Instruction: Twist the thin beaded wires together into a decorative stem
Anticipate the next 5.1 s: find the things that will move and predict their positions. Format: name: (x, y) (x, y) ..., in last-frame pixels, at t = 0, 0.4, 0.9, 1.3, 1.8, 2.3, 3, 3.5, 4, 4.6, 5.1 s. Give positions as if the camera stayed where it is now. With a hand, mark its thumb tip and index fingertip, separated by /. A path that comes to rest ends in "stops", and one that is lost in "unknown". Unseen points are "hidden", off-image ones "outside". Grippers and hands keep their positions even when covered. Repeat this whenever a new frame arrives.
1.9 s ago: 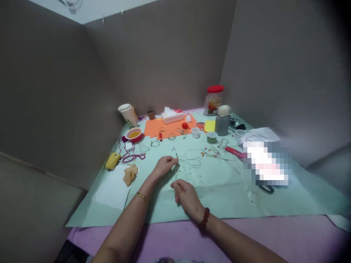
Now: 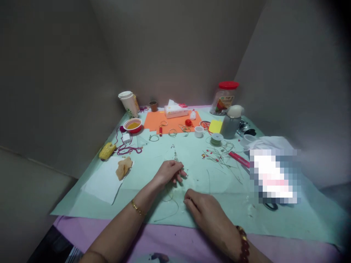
left hand: (183, 164)/(182, 170) (177, 162)/(179, 166) (183, 169)/(180, 168) (184, 170)/(180, 172) (175, 168)/(174, 171) (176, 165)/(175, 168) (175, 163)/(176, 165) (185, 174)/(181, 177) (183, 179)/(180, 179) (179, 183)/(178, 183) (178, 184)/(178, 183)
right hand: (187, 198)/(188, 208) (185, 171)/(184, 174) (182, 164)/(182, 162) (183, 164)/(182, 162) (186, 164)/(189, 166) (183, 165)/(179, 163) (178, 166)/(180, 170) (182, 167)/(184, 171) (190, 153)/(193, 156) (185, 134)/(189, 134) (199, 146)/(202, 149)

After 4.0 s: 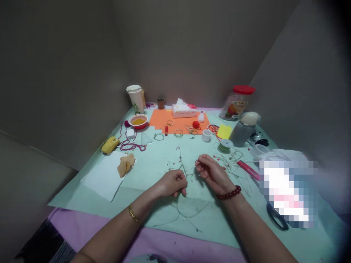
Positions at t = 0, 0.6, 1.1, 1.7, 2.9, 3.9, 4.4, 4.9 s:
left hand: (188, 184)/(184, 184) (183, 188)/(182, 187) (182, 189)/(182, 188) (184, 186)/(183, 183) (183, 186)/(182, 186) (190, 179)/(187, 180) (191, 180)/(187, 177) (191, 184)/(186, 186)
right hand: (198, 158)/(201, 161) (193, 136)/(198, 137) (208, 151)/(211, 154) (185, 163)/(184, 166) (188, 164)/(184, 167) (190, 168)/(190, 168) (189, 170)/(189, 169) (195, 168)/(195, 167)

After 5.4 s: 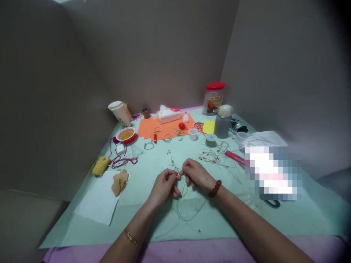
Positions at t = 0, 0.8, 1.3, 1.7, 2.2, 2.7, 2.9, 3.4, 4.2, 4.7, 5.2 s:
left hand: (178, 173)/(177, 175) (181, 176)/(185, 177) (187, 175)/(185, 182) (173, 171)/(173, 175) (176, 168)/(175, 174) (175, 169)/(177, 172) (175, 169)/(178, 172) (184, 174)/(181, 179) (182, 176)/(180, 180) (181, 179)/(179, 182) (179, 180)/(178, 182)
right hand: (184, 170)/(183, 170) (182, 167)/(183, 167) (179, 170)/(180, 170) (182, 168)/(186, 169) (180, 166)/(179, 168) (179, 171)/(177, 172) (180, 171)/(180, 173) (182, 170)/(181, 171) (184, 162)/(186, 164) (201, 150)/(200, 150) (181, 170)/(180, 174)

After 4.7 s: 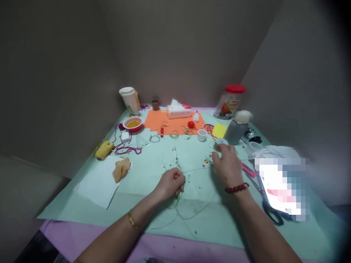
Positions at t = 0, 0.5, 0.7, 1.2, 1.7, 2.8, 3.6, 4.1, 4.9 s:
left hand: (185, 178)/(182, 180) (183, 178)/(181, 180) (183, 180)/(183, 179) (180, 183)/(183, 171) (180, 181)/(184, 174) (177, 162)/(177, 167) (180, 163)/(178, 167) (179, 164)/(179, 167) (177, 165)/(176, 169)
right hand: (210, 153)/(209, 152) (186, 168)/(184, 172) (186, 167)/(181, 170) (184, 162)/(182, 166) (186, 163)/(184, 165) (184, 162)/(183, 165) stops

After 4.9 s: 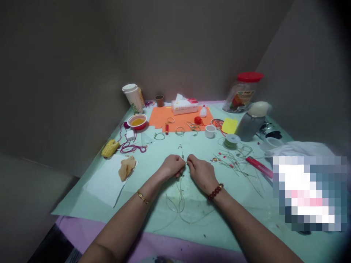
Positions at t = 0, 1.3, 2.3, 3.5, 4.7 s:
right hand: (190, 162)/(189, 164) (187, 169)/(187, 176) (188, 173)/(186, 178) (186, 163)/(187, 164) (185, 162)/(188, 167)

